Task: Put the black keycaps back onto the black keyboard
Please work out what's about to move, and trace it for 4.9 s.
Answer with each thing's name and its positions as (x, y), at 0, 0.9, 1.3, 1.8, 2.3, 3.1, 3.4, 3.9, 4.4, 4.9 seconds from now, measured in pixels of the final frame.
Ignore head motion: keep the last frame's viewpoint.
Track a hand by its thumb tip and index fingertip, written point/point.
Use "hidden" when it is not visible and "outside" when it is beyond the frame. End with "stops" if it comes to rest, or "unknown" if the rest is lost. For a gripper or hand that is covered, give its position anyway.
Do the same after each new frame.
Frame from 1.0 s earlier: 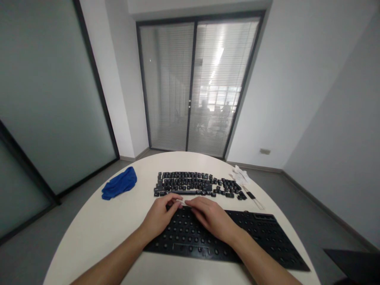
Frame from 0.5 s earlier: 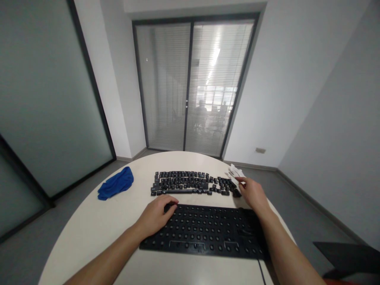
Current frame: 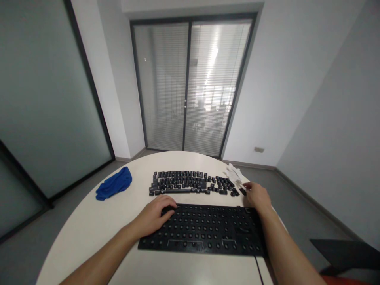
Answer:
small black keycap: (152, 192) (152, 192) (150, 193) (150, 192) (147, 193) (156, 203) (150, 206) (136, 223) stops
left hand: (173, 211)/(177, 209) (155, 197)/(158, 193) (149, 193)/(152, 192) (147, 194)/(150, 191) (146, 196)/(150, 192) (151, 216)/(160, 202) (149, 213)/(157, 197) (145, 197)/(145, 198) (146, 200)/(147, 200) (146, 200)/(146, 200)
right hand: (248, 189)/(243, 186) (192, 223)/(190, 198) (193, 219)/(190, 198) unknown

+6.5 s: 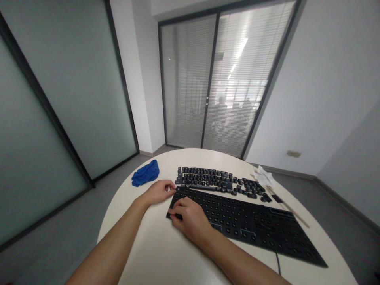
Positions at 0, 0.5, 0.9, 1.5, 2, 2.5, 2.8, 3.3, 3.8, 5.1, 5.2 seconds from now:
small black keycap: (178, 186) (178, 186) (178, 186) (182, 185) (182, 185) (190, 189) (190, 193) (183, 201) (175, 218) stops
left hand: (176, 191)/(175, 191) (176, 190)/(176, 189) (175, 191)/(176, 190) (181, 186)/(182, 183) (183, 186)/(182, 185) (189, 190)/(188, 189) (189, 191)/(188, 190) (182, 187)/(182, 190) stops
right hand: (173, 216)/(167, 214) (172, 216)/(168, 219) (173, 220)/(168, 223) (175, 223)/(168, 220) (188, 201)/(184, 200) (193, 196)/(189, 186) (190, 197)/(190, 193) (186, 205)/(183, 200) (176, 222)/(174, 217) (181, 223)/(174, 217) (181, 223)/(174, 219)

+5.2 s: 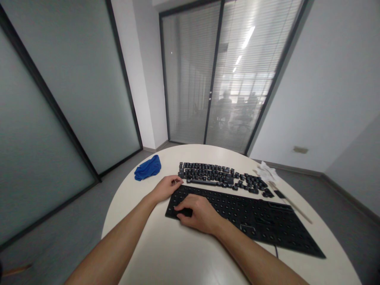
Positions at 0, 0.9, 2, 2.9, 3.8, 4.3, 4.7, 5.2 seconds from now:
small black keycap: (184, 180) (184, 180) (188, 180) (196, 181) (189, 196) (183, 206) (183, 207) (182, 209)
left hand: (183, 182)/(183, 185) (183, 182)/(184, 185) (188, 182)/(191, 184) (192, 186)/(200, 187) (186, 187)/(188, 189) stops
right hand: (181, 216)/(175, 211) (180, 217)/(174, 217) (181, 209)/(178, 208) (198, 183)/(199, 179) (192, 201)/(187, 196) (185, 209)/(182, 206) (184, 209)/(182, 208) (184, 212)/(182, 210)

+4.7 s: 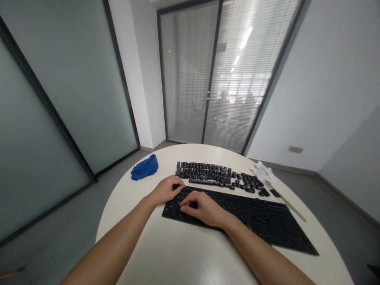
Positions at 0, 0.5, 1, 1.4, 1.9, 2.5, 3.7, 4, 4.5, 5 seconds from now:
small black keycap: (180, 207) (179, 209) (178, 210) (178, 211) (179, 215) (179, 215) (180, 214) (180, 214) (180, 214) hidden
long black spacebar keycap: (202, 181) (202, 181) (202, 181) (202, 181) (202, 181) (202, 181) (200, 180) (200, 188) (203, 205) (204, 212)
left hand: (183, 186)/(185, 189) (183, 186)/(185, 189) (184, 186)/(185, 189) (184, 186)/(185, 189) (184, 186)/(185, 189) (183, 186)/(184, 189) (183, 183)/(187, 180) (190, 192)/(192, 189) (192, 203)/(193, 202) (191, 212)/(192, 209)
right hand: (181, 209)/(179, 208) (181, 212)/(179, 210) (180, 213)/(177, 210) (179, 215)/(178, 211) (179, 220)/(178, 216) (179, 220)/(180, 217) (212, 183)/(207, 181) (212, 193)/(207, 191) (217, 208)/(210, 205) (217, 220)/(211, 214)

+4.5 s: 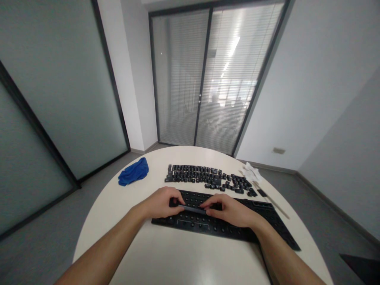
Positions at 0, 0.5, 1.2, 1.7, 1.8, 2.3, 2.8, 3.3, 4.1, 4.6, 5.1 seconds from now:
long black spacebar keycap: (194, 210) (195, 217) (195, 219) (195, 220) (195, 219) (195, 222) stops
left hand: (182, 208)/(183, 207) (182, 218)/(183, 214) (182, 221)/(185, 215) (183, 222)/(186, 217) (183, 223)/(186, 217) (182, 225)/(185, 217) (182, 227)/(185, 219) stops
right hand: (207, 212)/(201, 209) (207, 224)/(201, 218) (209, 227)/(203, 219) (210, 228)/(204, 221) (210, 229)/(204, 221) (210, 233)/(204, 222) (210, 233)/(205, 223) (209, 234)/(204, 223) (209, 235)/(205, 224) (209, 234)/(205, 224) (207, 233)/(202, 224)

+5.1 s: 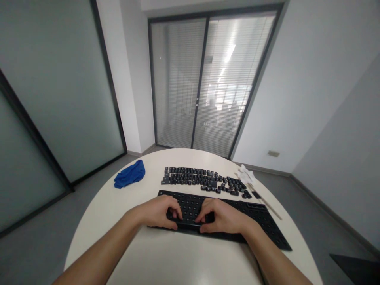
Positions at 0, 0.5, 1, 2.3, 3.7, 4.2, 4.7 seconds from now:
black keyboard: (214, 218) (214, 218) (214, 218) (214, 218) (205, 212) stops
small black keycap: (203, 188) (203, 188) (203, 188) (201, 188) (194, 218) stops
left hand: (175, 230)/(181, 221) (177, 230)/(179, 223) (176, 229)/(177, 224) (181, 230)/(177, 223) (186, 219)/(189, 216) (190, 222)/(193, 217) (192, 221)/(194, 219)
right hand: (201, 234)/(196, 225) (199, 234)/(197, 229) (201, 231)/(199, 230) (204, 194)/(199, 194) (200, 224)/(196, 223) (199, 226)/(195, 221) (199, 223)/(196, 223)

